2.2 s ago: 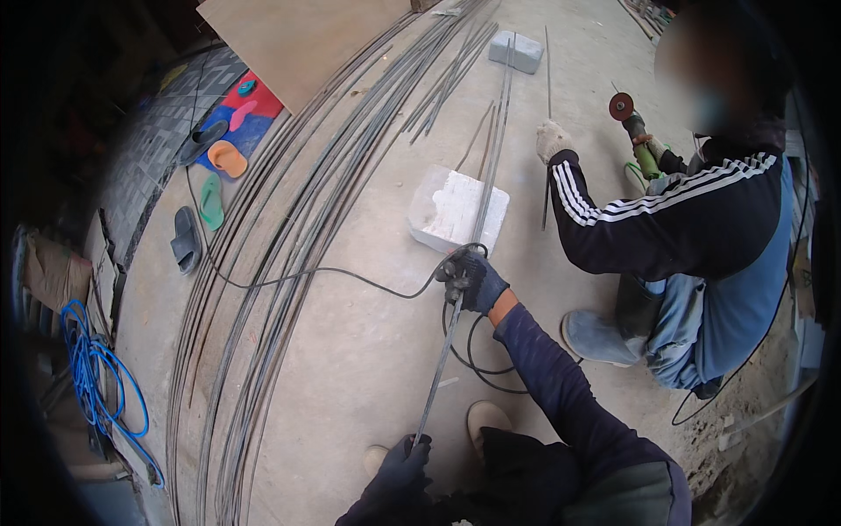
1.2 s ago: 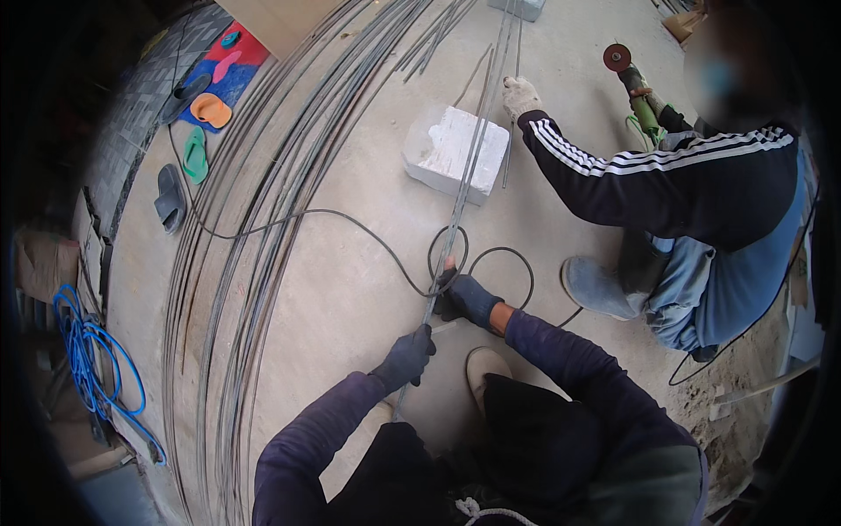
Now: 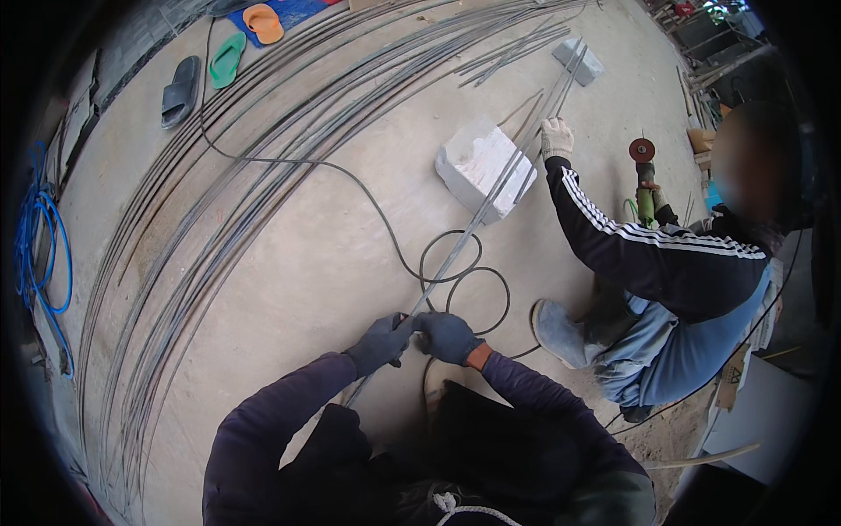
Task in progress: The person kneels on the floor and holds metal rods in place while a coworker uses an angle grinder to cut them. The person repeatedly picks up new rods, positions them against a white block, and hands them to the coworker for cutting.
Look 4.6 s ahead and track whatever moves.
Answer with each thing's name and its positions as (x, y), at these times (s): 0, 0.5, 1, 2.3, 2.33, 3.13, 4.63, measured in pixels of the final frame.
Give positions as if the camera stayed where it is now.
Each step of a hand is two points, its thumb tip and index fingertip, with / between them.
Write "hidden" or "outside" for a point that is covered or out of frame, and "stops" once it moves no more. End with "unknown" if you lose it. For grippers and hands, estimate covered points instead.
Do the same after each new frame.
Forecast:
white chalk stick: (452, 299) (474, 299) (485, 263) (519, 201) (519, 202) (504, 190) (509, 200)
right hand: (423, 338)/(422, 327) (485, 314)/(483, 297) (495, 280)/(491, 265) (522, 213)/(524, 197) (523, 213)/(525, 198) (507, 200)/(509, 188) (511, 208)/(513, 195)

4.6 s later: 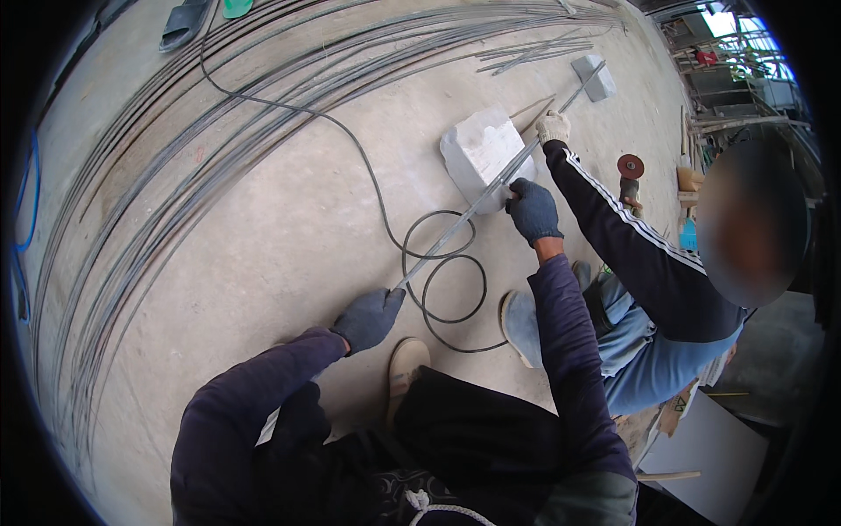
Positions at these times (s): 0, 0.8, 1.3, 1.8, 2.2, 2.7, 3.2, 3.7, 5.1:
bundle of long metal rods: (411, 274) (408, 272) (409, 267) (463, 204) (467, 200) (461, 211) (428, 252) (420, 267) (398, 297)
white chalk stick: (507, 192) (433, 276) stops
left hand: (399, 293)/(390, 306) (399, 296)/(388, 303) (396, 298)/(396, 290) (456, 224)/(455, 220) (467, 214)/(455, 230) (461, 207)/(447, 216) (428, 209)/(428, 227) (371, 329)/(372, 342) (386, 313)/(381, 321)
right hand: (508, 200)/(512, 188) (445, 281)/(444, 274) (376, 353)/(376, 346) (362, 300)/(351, 293) (365, 293)/(362, 282) (384, 265)/(378, 270) (384, 266)/(379, 273) (396, 253)/(393, 271) (174, 429)/(175, 405)

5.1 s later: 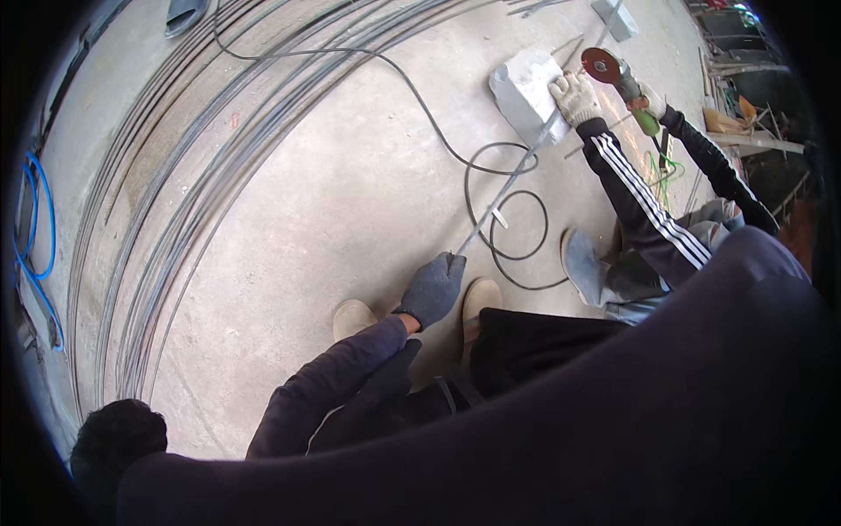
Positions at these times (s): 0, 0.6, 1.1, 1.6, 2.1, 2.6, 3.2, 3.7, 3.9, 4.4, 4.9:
bundle of long metal rods: (470, 241) (486, 242) (489, 238) (478, 241) (478, 244) (475, 244) (476, 244) (474, 239) (455, 255) stops
left hand: (460, 258)/(453, 267) (479, 256)/(473, 266) (479, 254)/(473, 265) (471, 258)/(467, 264) (472, 258)/(469, 263) (471, 257)/(468, 260) (470, 258)/(467, 267) (459, 269)/(454, 283) (420, 294)/(417, 297) (310, 374)/(303, 373) (328, 357)/(320, 359)
right hand: (254, 414)/(252, 387) (491, 249)/(521, 247) (509, 206)/(503, 237) (475, 202)/(459, 232) (475, 207)/(474, 223) (472, 205)/(473, 221) (469, 210)/(471, 222) (466, 204)/(456, 219) (459, 205)/(448, 221) stops

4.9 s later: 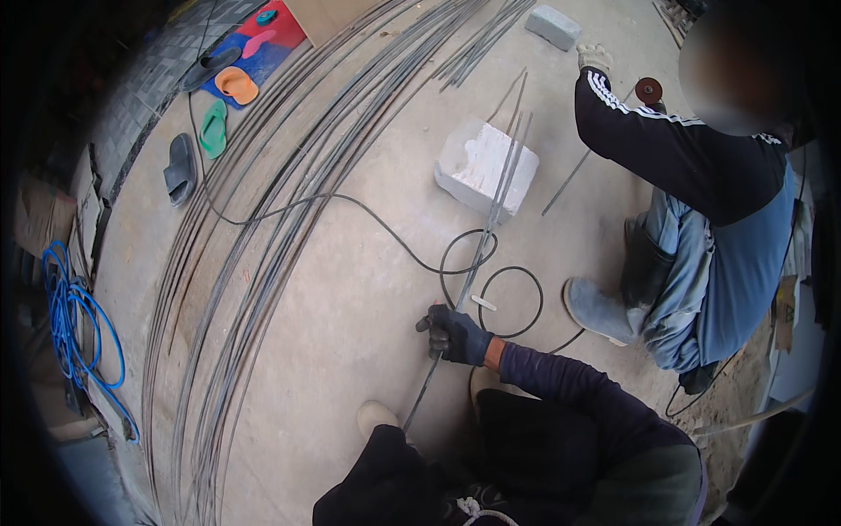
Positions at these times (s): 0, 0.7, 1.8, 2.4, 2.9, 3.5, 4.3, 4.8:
bundle of long metal rods: (439, 355) (440, 302) (471, 300) (414, 478) (394, 467) (480, 316) (476, 329) (465, 334)
left hand: (367, 449)/(363, 451) (397, 445)/(387, 449) (438, 332)/(426, 319) (414, 486)/(414, 497) (375, 492)/(375, 508) (396, 448)/(387, 446) (477, 364)/(461, 345) (467, 373)/(453, 354)
right hand: (431, 305)/(422, 329) (448, 238)/(437, 247) (458, 284)/(458, 308) (469, 270)/(469, 290) (470, 268)/(466, 291) (468, 275)/(468, 296) (469, 282)/(462, 295) (513, 287)/(515, 285)

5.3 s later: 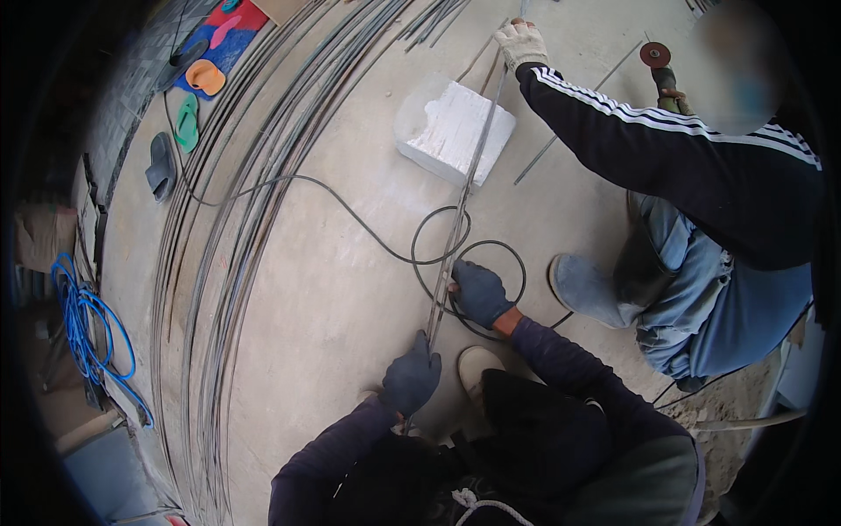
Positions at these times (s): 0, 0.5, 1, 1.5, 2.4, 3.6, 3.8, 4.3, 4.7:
bundle of long metal rods: (436, 310) (443, 291) (440, 298) (442, 281) (453, 259) stops
white chalk stick: (479, 262) (497, 237) (484, 188) (472, 196) (471, 190) (481, 195) (482, 194) (479, 198) (479, 206)
left hand: (436, 357)/(415, 329) (439, 349)/(422, 316) (438, 348)/(422, 318) (443, 343)/(423, 318) (455, 301)/(441, 284) (460, 302)/(446, 281) (462, 293)/(443, 264) (454, 299)/(441, 259) (450, 302)/(438, 265)
right hand: (452, 287)/(455, 276) (496, 243)/(497, 237) (480, 196)/(483, 195) (455, 196)/(459, 205) (458, 196)/(460, 207) (468, 196)/(470, 211) (469, 196)/(471, 211) (468, 200)/(470, 214) (467, 207)/(466, 221)

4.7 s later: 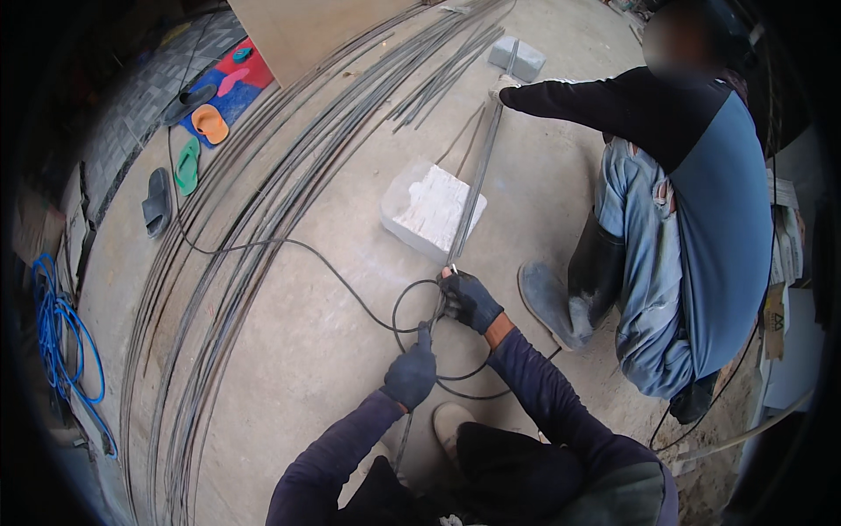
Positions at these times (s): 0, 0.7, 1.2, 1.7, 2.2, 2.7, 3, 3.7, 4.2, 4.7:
white chalk stick: (455, 270) (462, 275) (473, 263) (484, 252) (468, 247) (465, 243) (491, 259) (469, 240) (462, 341) (466, 345)
right hand: (445, 270)/(444, 283) (450, 274)/(449, 287) (507, 262)/(497, 274) (490, 261)/(489, 252) (479, 259)/(477, 250) (476, 254)/(474, 245) (493, 272)/(491, 261) (480, 257)/(478, 248) (474, 328)/(479, 317) (401, 437)/(405, 441)

